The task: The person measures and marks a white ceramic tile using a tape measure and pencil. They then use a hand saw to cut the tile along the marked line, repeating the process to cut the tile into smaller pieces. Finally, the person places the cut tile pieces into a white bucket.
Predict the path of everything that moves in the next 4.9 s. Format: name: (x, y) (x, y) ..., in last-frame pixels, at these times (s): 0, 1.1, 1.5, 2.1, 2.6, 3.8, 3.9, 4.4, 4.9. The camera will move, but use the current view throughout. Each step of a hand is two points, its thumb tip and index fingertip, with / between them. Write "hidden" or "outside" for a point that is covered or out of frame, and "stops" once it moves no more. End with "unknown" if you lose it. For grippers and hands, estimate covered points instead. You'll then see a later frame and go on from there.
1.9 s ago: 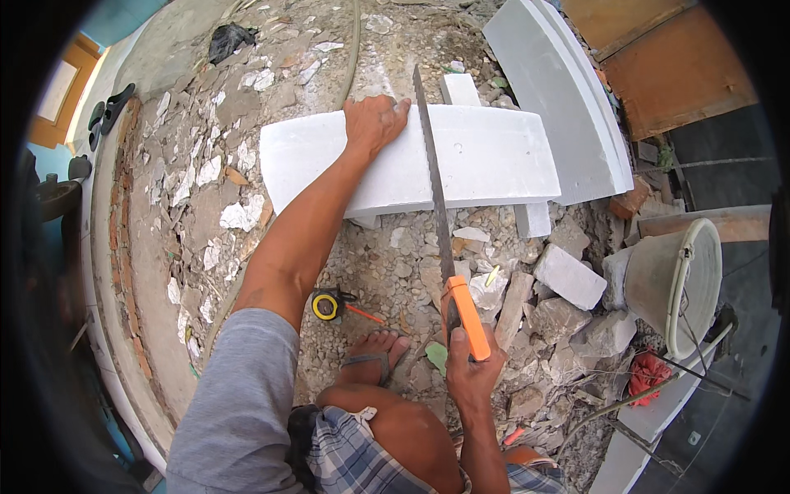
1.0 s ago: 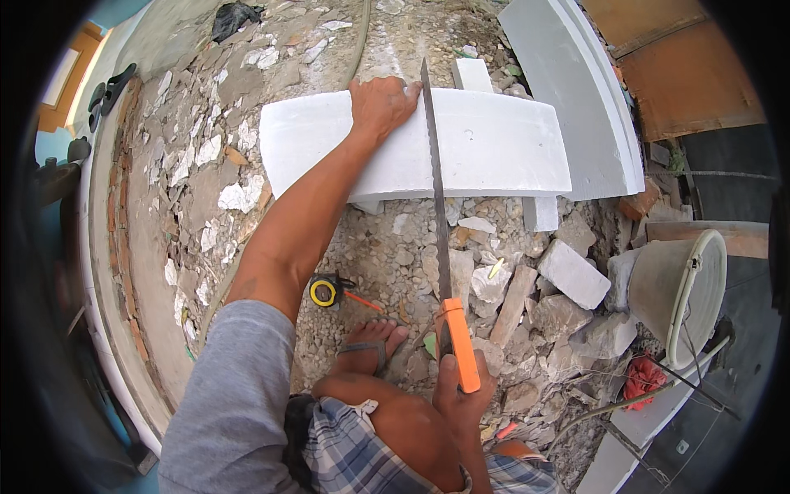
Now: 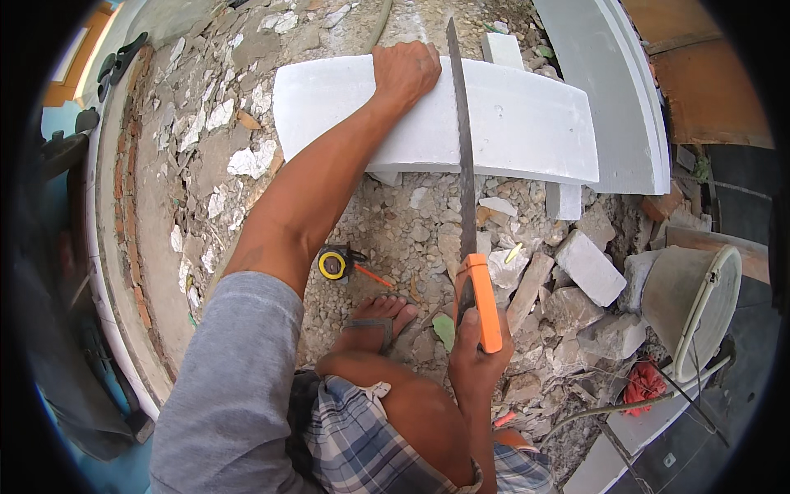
hand saw with orange handle: (468, 193) (456, 242) (454, 250) (455, 176) (453, 199) (452, 171) (451, 207) (459, 238) (455, 259)
right hand: (465, 320)/(467, 332) (440, 365)/(451, 374) (439, 374)/(449, 384) (446, 306)/(453, 323) (444, 331)/(450, 344) (443, 298)/(448, 310) (439, 341)/(443, 349) (438, 363)/(446, 374) (439, 376)/(446, 387)

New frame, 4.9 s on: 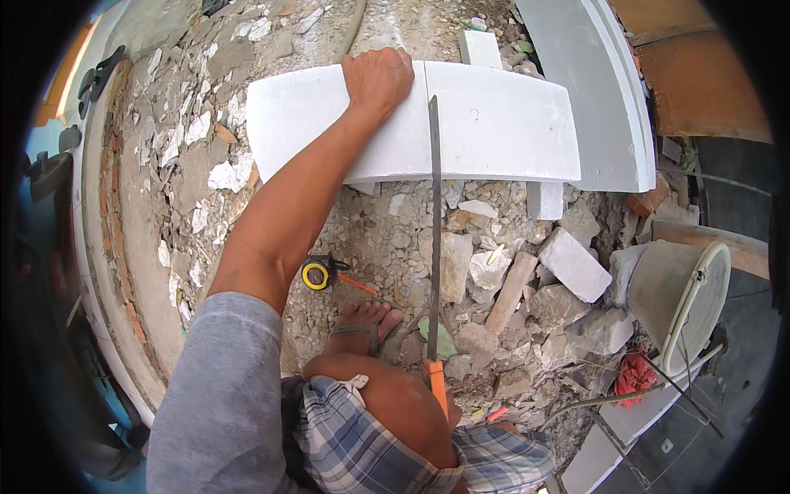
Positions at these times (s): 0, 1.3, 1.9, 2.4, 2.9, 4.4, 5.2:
hand saw with orange handle: (436, 264) (436, 270) (429, 191) (422, 190) (431, 207) (438, 251) (439, 261)
left hand: (404, 50)/(390, 71) (401, 53)/(389, 72) (398, 48)/(377, 65) (391, 50)/(369, 66) (395, 54)/(380, 75) (402, 52)/(387, 71) (400, 51)/(386, 69)
right hand: (425, 379)/(433, 389) (428, 385)/(435, 393) (426, 319)/(432, 331) (421, 314)/(423, 322) (427, 334)/(435, 347) (433, 364)/(437, 375) (432, 373)/(435, 379)

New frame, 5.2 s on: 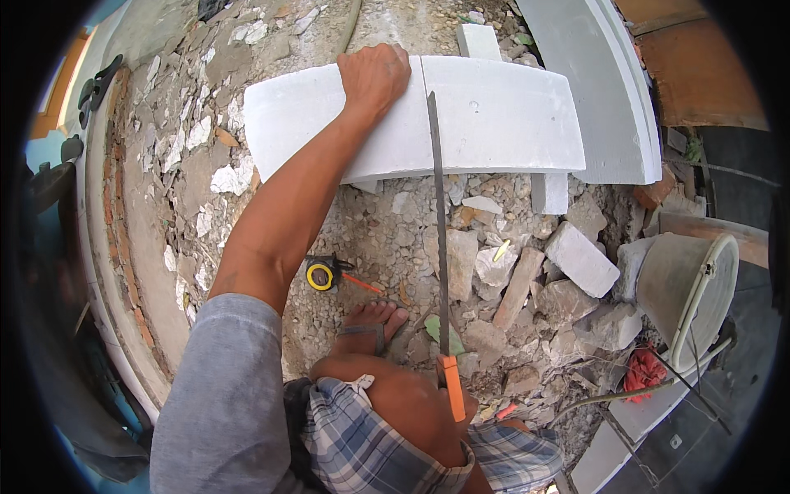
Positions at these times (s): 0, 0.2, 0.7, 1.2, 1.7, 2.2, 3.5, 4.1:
hand saw with orange handle: (443, 262) (433, 187) (432, 223) (436, 174) (438, 176) (435, 163) (436, 193) (434, 234)
right hand: (438, 375)/(442, 381) (437, 316)/(442, 329) (435, 353)/(438, 360) (445, 294)/(458, 279) (451, 309)/(467, 281) (448, 296)/(463, 271) (450, 300)/(453, 280) (440, 349)/(455, 322)

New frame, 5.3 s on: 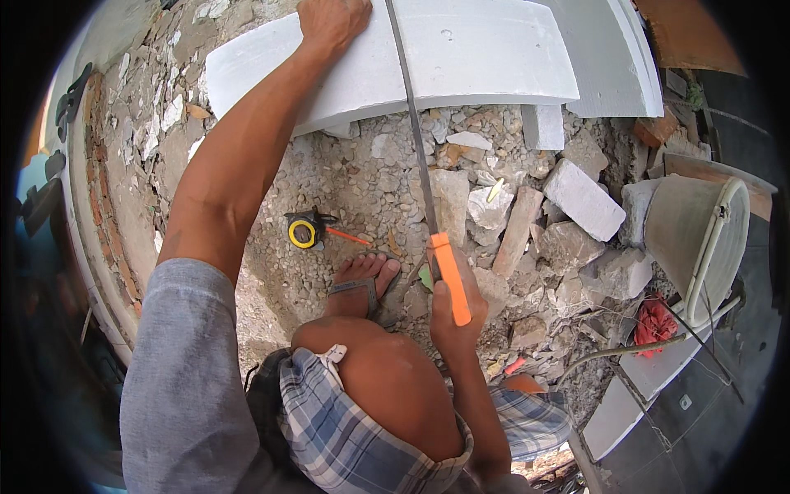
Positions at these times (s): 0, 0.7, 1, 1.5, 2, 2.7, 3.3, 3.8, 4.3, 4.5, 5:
hand saw with orange handle: (420, 151) (419, 119) (423, 149) (432, 150) (415, 92) (436, 192) (421, 109) (422, 159) (428, 185) (411, 99) (414, 123)
right hand: (435, 288)/(451, 257) (440, 266)/(449, 239) (439, 289)/(452, 261) (455, 284)/(471, 249) (446, 225)/(462, 193) (448, 319)/(463, 288) (443, 257)/(458, 229) (440, 277)/(456, 249) (440, 311)/(460, 281) (434, 234)/(452, 201) (442, 250)/(456, 220)

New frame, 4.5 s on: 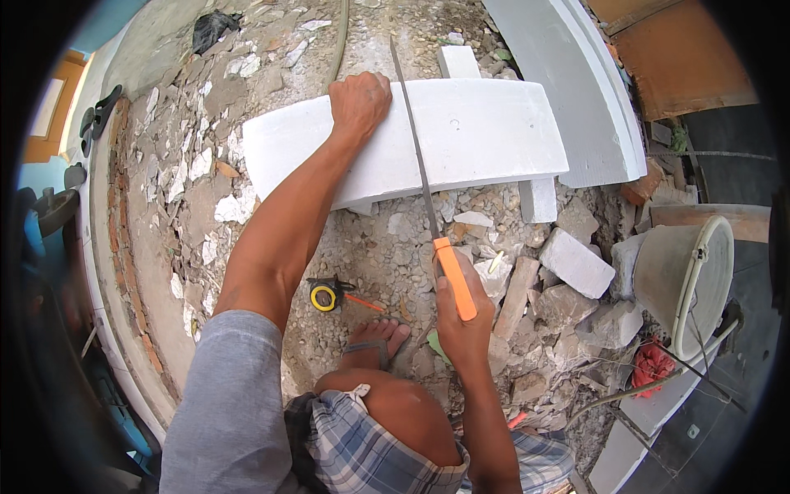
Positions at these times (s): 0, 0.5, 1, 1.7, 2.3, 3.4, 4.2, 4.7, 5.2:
hand saw with orange handle: (425, 185) (420, 205) (441, 259) (434, 241) (429, 202) (478, 286) (538, 307) stops
large white rectangular block: (406, 136) (398, 141) (408, 139) (403, 138) (406, 139) (415, 132) (417, 136) (407, 141) (404, 91)
left hand: (382, 81)/(371, 100) (385, 79)/(375, 99) (388, 76)/(377, 95) (385, 78)/(377, 95) (384, 80)/(373, 100) (376, 76)/(364, 86) (252, 111)/(281, 125) (259, 115)/(284, 127) (203, 75)/(240, 72)
right hand: (442, 302)/(457, 274) (449, 315)/(461, 290) (451, 367)/(465, 342) (447, 346)/(461, 322) (449, 321)/(460, 296) (471, 443)/(487, 413) (487, 336)/(508, 327) (527, 106)/(556, 122) (579, 82)/(587, 114)

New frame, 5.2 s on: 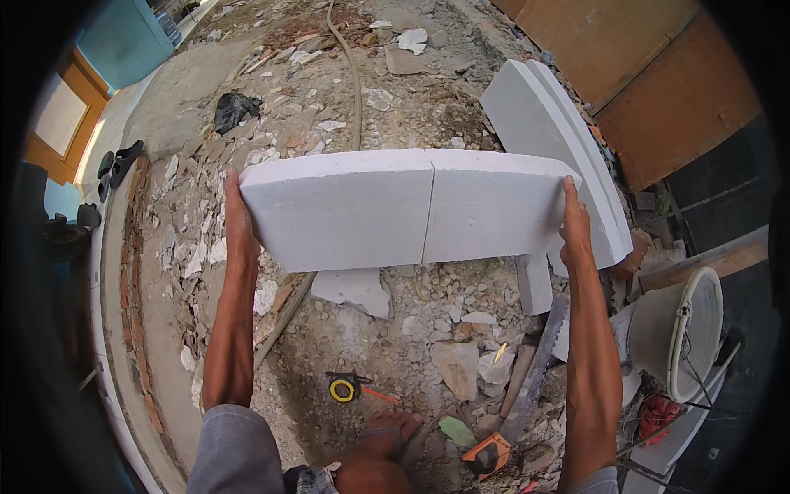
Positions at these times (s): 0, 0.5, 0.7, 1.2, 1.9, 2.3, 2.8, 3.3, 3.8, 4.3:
hand saw with orange handle: (533, 383) (533, 383) (533, 383) (546, 405) (539, 398) (581, 433) (475, 394) (457, 378) (453, 382) (444, 374)
large white rectangular block: (417, 210) (428, 244) (429, 259) (421, 265) (404, 242) (419, 252) (424, 266) (424, 271) (422, 269) (415, 271)
left hand: (234, 172)/(266, 173) (237, 225)/(255, 204) (239, 261)/(257, 240) (265, 307)/(280, 292) (266, 283)/(251, 268) (332, 209)/(312, 180) (394, 212)/(374, 222) (407, 212)/(389, 228) stops
right hand: (567, 184)/(574, 207) (569, 240)/(571, 253) (564, 264)/(563, 268) (527, 363)/(533, 363) (470, 464)/(482, 457) outside/(489, 488) (454, 468)/(460, 474) (462, 448)/(468, 450) (458, 457)/(464, 463) (451, 452)/(455, 459)

